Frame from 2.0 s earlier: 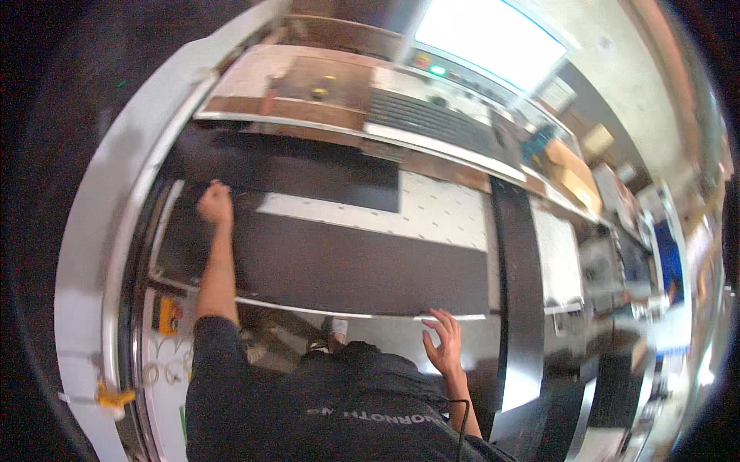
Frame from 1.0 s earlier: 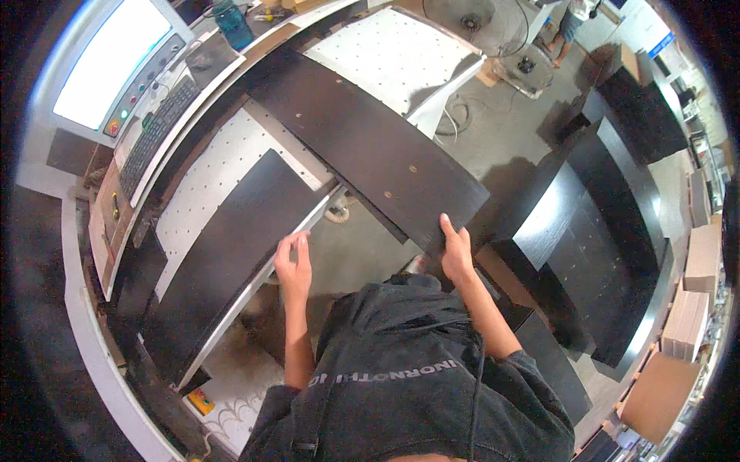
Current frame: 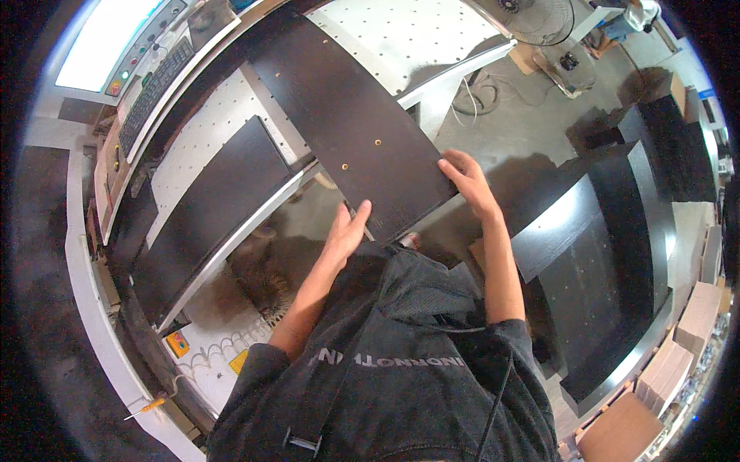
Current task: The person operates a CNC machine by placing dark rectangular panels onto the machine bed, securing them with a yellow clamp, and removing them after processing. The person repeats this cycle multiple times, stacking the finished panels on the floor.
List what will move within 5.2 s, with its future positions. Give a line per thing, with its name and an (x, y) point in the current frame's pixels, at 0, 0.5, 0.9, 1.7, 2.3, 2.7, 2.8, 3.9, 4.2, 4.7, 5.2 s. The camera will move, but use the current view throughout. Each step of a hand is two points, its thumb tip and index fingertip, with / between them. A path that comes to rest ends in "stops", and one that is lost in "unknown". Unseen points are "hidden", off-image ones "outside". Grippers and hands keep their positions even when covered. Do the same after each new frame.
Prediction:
black drilled panel: (343, 125) (359, 119) (428, 162) (439, 158) (463, 151) (526, 150) (547, 148) (597, 190) (585, 191) (578, 202) (577, 231)
left hand: (366, 199)/(361, 199) (411, 207)/(401, 213) (284, 73)/(271, 69) (255, 46)/(243, 60) (278, 36)/(267, 47) (346, 9)/(329, 22) outside/(355, 11) (544, 62)/(531, 66) (535, 78)/(522, 79) (526, 88)/(513, 87) (543, 123)/(536, 118)
right hand: (447, 160)/(452, 151) (457, 208)/(449, 200) (530, 273)/(518, 266) (549, 246)/(529, 255) (564, 239)/(551, 263) (620, 245)/(603, 267) (635, 248)/(616, 266) (624, 323)/(610, 328) (609, 303)/(597, 310) (601, 297)/(594, 308) (574, 279)/(566, 288)

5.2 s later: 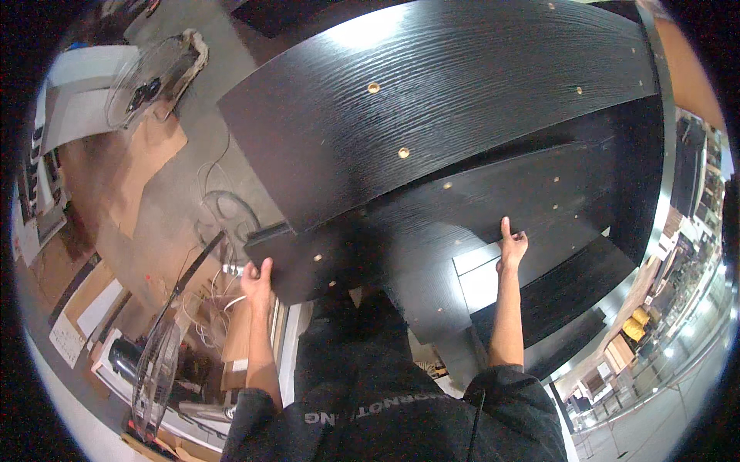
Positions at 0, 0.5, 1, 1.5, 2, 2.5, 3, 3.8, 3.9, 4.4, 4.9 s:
black drilled panel: (439, 222) (452, 229) (418, 282) (441, 102) (460, 82) (475, 82) (478, 81) (451, 94) stops
black drilled panel: (272, 232) (465, 200) (465, 200) (465, 200) (465, 200) (465, 200) (465, 200) (448, 211) (449, 208) (465, 174) (479, 166)
left hand: (266, 260)/(259, 257) (304, 282)/(300, 287) (195, 323)/(204, 313) (181, 213)/(202, 218) (261, 179)/(247, 157) (272, 182)/(253, 143) (293, 76)/(259, 84) (287, 249)/(277, 247) (289, 251)/(283, 250) (301, 224)/(298, 239) (320, 216)/(322, 220)
right hand: (506, 219)/(509, 225) (518, 227)/(514, 240) (477, 290)/(479, 290) (526, 136)/(534, 149) (562, 97)/(572, 105) (574, 98)/(575, 116) (325, 191)/(330, 200) (488, 221)/(490, 229) (488, 219)/(488, 226) (505, 179)/(511, 189) (528, 163)/(530, 170)

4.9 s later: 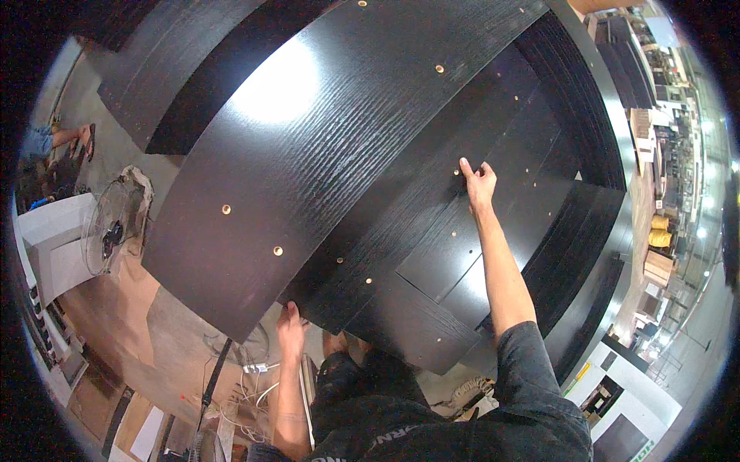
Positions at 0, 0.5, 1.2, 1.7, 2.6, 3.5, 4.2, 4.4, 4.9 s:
black drilled panel: (419, 187) (424, 196) (445, 207) (445, 211) (415, 151) hidden hidden hidden hidden
left hand: (289, 302)/(296, 303) (292, 282)/(284, 278) (320, 280)/(286, 268) (316, 283)/(287, 271) (293, 329)/(290, 334) (439, 356)/(431, 354) (499, 391)/(496, 386) (524, 426)/(520, 424) (557, 461)/(560, 458)
right hand: (460, 161)/(467, 165) (435, 196)/(439, 191) (372, 305)/(374, 304) (348, 321)/(347, 322) (438, 418)/(433, 412) outside outside outside outside

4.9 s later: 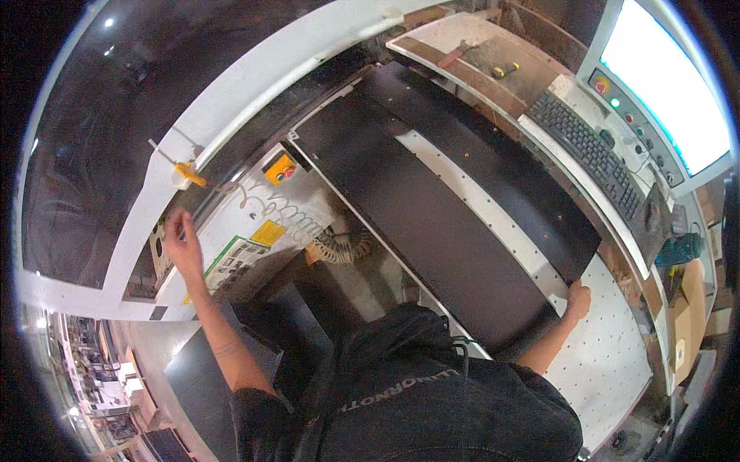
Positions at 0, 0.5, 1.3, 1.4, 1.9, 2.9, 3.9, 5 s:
black drilled panel: (495, 164) (489, 165) (493, 162) (495, 163) (489, 161) (486, 163) (484, 263) (546, 402)
yellow air blow gun: (188, 174) (175, 181) (308, 181) (344, 176) (377, 183) (161, 184) (184, 181) (184, 181)
left hand: (183, 220)/(179, 215) (181, 174)/(180, 180) (320, 187)/(310, 184) (348, 184)/(341, 179) (379, 186)/(373, 190) (164, 172)/(169, 170) (412, 249)/(411, 233) (505, 410)/(506, 405)
right hand: (577, 277)/(577, 290) (580, 283)/(580, 293) (583, 289)/(581, 295) (582, 288)/(580, 296) (581, 288)/(579, 296) (585, 251)/(603, 258) (571, 398)/(591, 395) outside

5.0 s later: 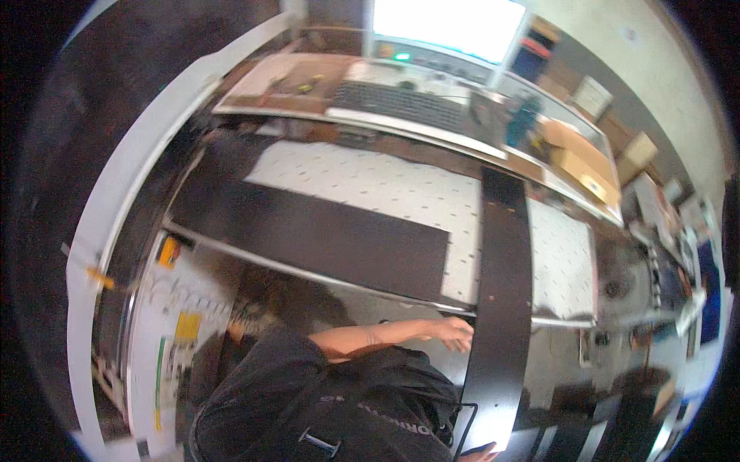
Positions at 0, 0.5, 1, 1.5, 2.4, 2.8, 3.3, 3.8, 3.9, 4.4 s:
black drilled panel: (503, 306) (516, 267) (513, 246) stops
plain black panel: (312, 233) (312, 233) (317, 235) (318, 240) (319, 185) (319, 195) (300, 203) (281, 201) (278, 193) (292, 166)
left hand: (470, 334)/(471, 334) (360, 326)/(365, 328) (340, 284)/(335, 279) (344, 288)/(346, 299) (329, 251)/(331, 244) (295, 235)/(307, 237) (277, 227)/(285, 240) (244, 219)/(248, 221) (244, 215)/(242, 214) (245, 209)/(250, 207)
right hand: (491, 441)/(506, 445) (527, 383)/(546, 386) (439, 282)/(456, 263) (416, 311)/(421, 276) (440, 207)/(438, 206) (457, 223)/(456, 228) (431, 267)/(434, 270) (369, 230)/(395, 236) (363, 216)/(383, 221) (394, 169)/(398, 174)

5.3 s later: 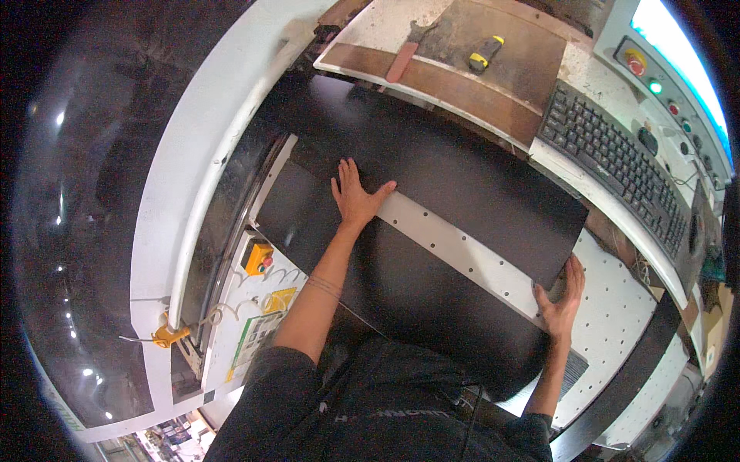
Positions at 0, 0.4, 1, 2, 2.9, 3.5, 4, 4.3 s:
plain black panel: (439, 171) (430, 172) (426, 167) (419, 167) (338, 184) stops
plain black panel: hidden hidden hidden hidden (301, 455) outside (313, 460) (326, 452)
left hand: (393, 186)/(347, 161) (371, 177)/(332, 154) (347, 161)/(320, 158) (368, 202)/(366, 192) (372, 383)/(369, 384) (320, 415)/(332, 403) (332, 419)/(344, 409) (362, 424)/(374, 410)
right hand: (541, 288)/(568, 260) (525, 276)/(553, 247) (546, 261)/(560, 245) (529, 263)/(553, 243) (552, 230)/(564, 215) (424, 307)/(419, 293) (382, 363)/(376, 355) (364, 386)/(368, 374)

